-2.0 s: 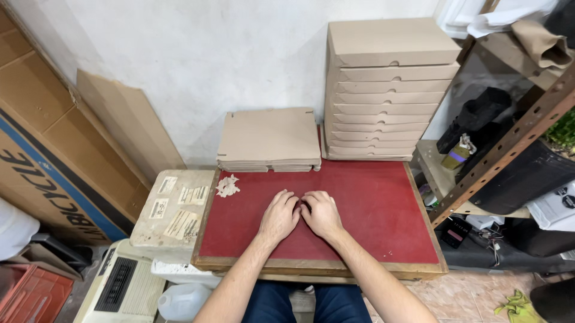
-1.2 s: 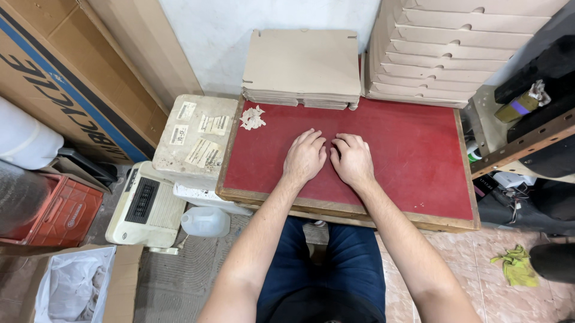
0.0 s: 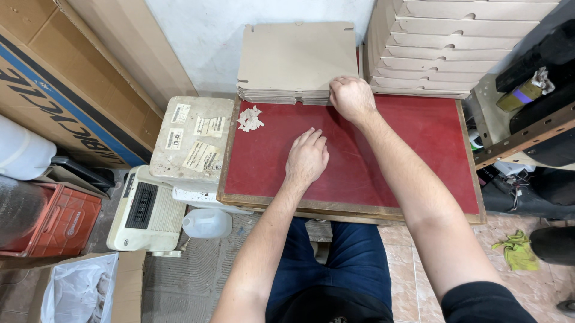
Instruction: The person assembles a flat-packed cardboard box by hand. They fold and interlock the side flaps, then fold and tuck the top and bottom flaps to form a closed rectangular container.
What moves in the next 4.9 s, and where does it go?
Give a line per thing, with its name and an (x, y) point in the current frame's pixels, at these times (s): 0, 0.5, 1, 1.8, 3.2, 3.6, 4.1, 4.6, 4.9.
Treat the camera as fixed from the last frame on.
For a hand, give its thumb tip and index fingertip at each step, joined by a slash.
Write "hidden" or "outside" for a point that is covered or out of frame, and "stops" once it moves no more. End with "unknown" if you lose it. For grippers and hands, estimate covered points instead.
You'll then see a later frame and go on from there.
flat die-cut cardboard box blank: (298, 56) (297, 54) (297, 53) (312, 137) (337, 167) stops
left hand: (325, 147)/(324, 137) (324, 147)/(323, 138) (324, 148)/(323, 139) (260, 136)/(248, 109) (332, 144)/(325, 129) (323, 141)/(318, 127) (325, 139)/(328, 134) (328, 140)/(319, 137) (323, 140)/(322, 136)
right hand: (332, 90)/(331, 87) (332, 86)/(333, 85) (334, 82)/(333, 85) (357, 181)/(357, 176) (345, 142)/(349, 127) (345, 144)/(341, 128) (336, 126)/(336, 118) (335, 119)/(337, 120) (337, 114)/(334, 116)

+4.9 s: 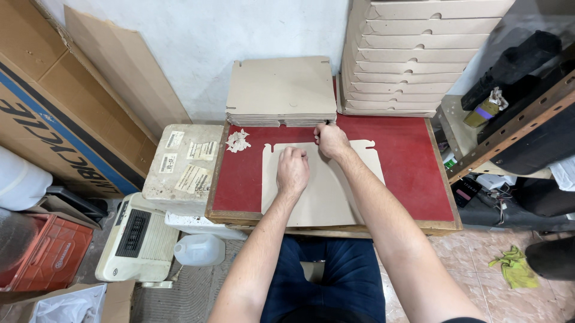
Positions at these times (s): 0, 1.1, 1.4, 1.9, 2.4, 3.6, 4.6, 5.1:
small cardboard scrap: hidden (317, 155) (317, 156) (306, 157) (299, 157) hidden hidden hidden
left hand: (305, 158)/(303, 155) (298, 157)/(299, 151) (299, 161)/(302, 154) (303, 162)/(303, 152) (301, 157)/(301, 153) (312, 153)/(309, 144) (310, 156)/(310, 138) (310, 155)/(311, 142)
right hand: (317, 135)/(314, 137) (319, 155)/(318, 154) (319, 157)/(316, 155) (311, 158)/(308, 157) (314, 156)/(315, 156) (321, 153)/(322, 152) (325, 156)/(329, 139) (326, 156)/(331, 143)

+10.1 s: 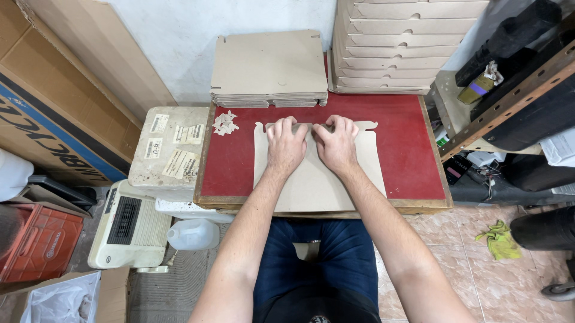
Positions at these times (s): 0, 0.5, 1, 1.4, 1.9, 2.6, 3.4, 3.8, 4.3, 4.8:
flat die-cut cardboard box blank: (318, 167) (318, 166) (318, 167) (317, 167) (318, 167) (319, 169) (318, 172) (321, 172) (330, 170) (330, 171)
left hand: (300, 139)/(304, 129) (298, 137)/(303, 124) (299, 137)/(304, 123) (298, 137)/(303, 122) (299, 139)/(306, 126) (308, 142)/(306, 141) (311, 150)/(304, 135) (310, 150)/(303, 135) (315, 149)/(306, 139) (311, 152)/(304, 131)
right hand: (320, 136)/(315, 128) (320, 138)/(315, 125) (320, 135)/(316, 126) (320, 136)/(316, 126) (321, 138)/(314, 128) (316, 137)/(316, 136) (330, 148)/(332, 135) (350, 148)/(363, 134) (357, 154)/(384, 141) (356, 155)/(378, 134)

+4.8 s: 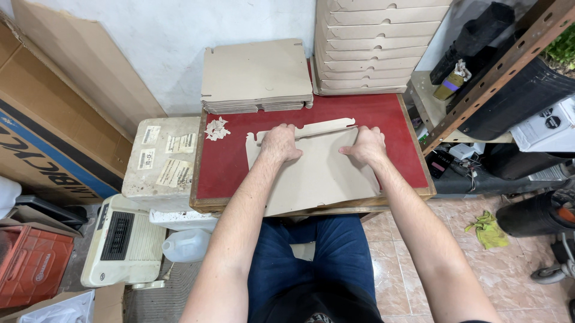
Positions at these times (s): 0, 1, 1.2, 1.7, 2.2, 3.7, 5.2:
flat die-cut cardboard box blank: (317, 170) (317, 168) (318, 168) (319, 167) (330, 171) (336, 194) (335, 197)
left hand: (298, 153)/(291, 134) (315, 145)/(292, 133) (315, 143)/(291, 134) (315, 145)/(293, 133) (317, 144)/(293, 132) (297, 144)/(298, 138) (297, 159)/(295, 145)
right hand: (341, 153)/(360, 133) (352, 139)/(357, 131) (357, 135)/(360, 130) (360, 135)/(363, 130) (365, 126)/(364, 121) (317, 142)/(315, 137) (336, 154)/(331, 139)

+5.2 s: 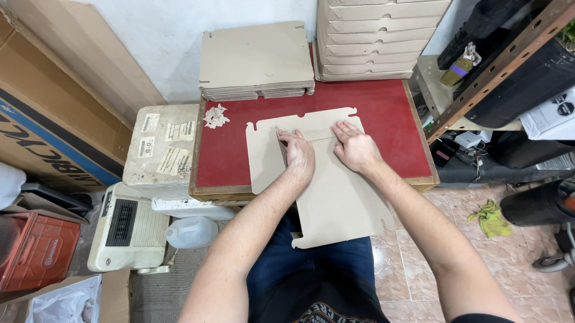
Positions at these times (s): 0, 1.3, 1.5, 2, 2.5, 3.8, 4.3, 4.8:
flat die-cut cardboard box blank: (336, 187) (338, 187) (338, 186) (336, 186) (331, 185) (346, 175) (316, 156) (311, 158)
flat die-cut cardboard box blank: (279, 157) (279, 157) (279, 157) (279, 157) (279, 157) (267, 166) (246, 167) (243, 166)
small cardboard scrap: hidden hidden (354, 115) (320, 135) (303, 125) hidden hidden hidden
left hand: (298, 148)/(296, 133) (303, 152)/(327, 134) (305, 152)/(332, 132) (307, 141)/(311, 132) (301, 129)/(301, 129) (257, 136)/(259, 132) (251, 132)/(258, 128) (253, 131)/(254, 125)
right hand: (338, 143)/(333, 127) (358, 123)/(354, 119) (362, 116)/(359, 112) (325, 130)/(322, 129) (318, 133)/(313, 133) (307, 137)/(306, 136) (265, 171)/(266, 171) (306, 140)/(312, 122)

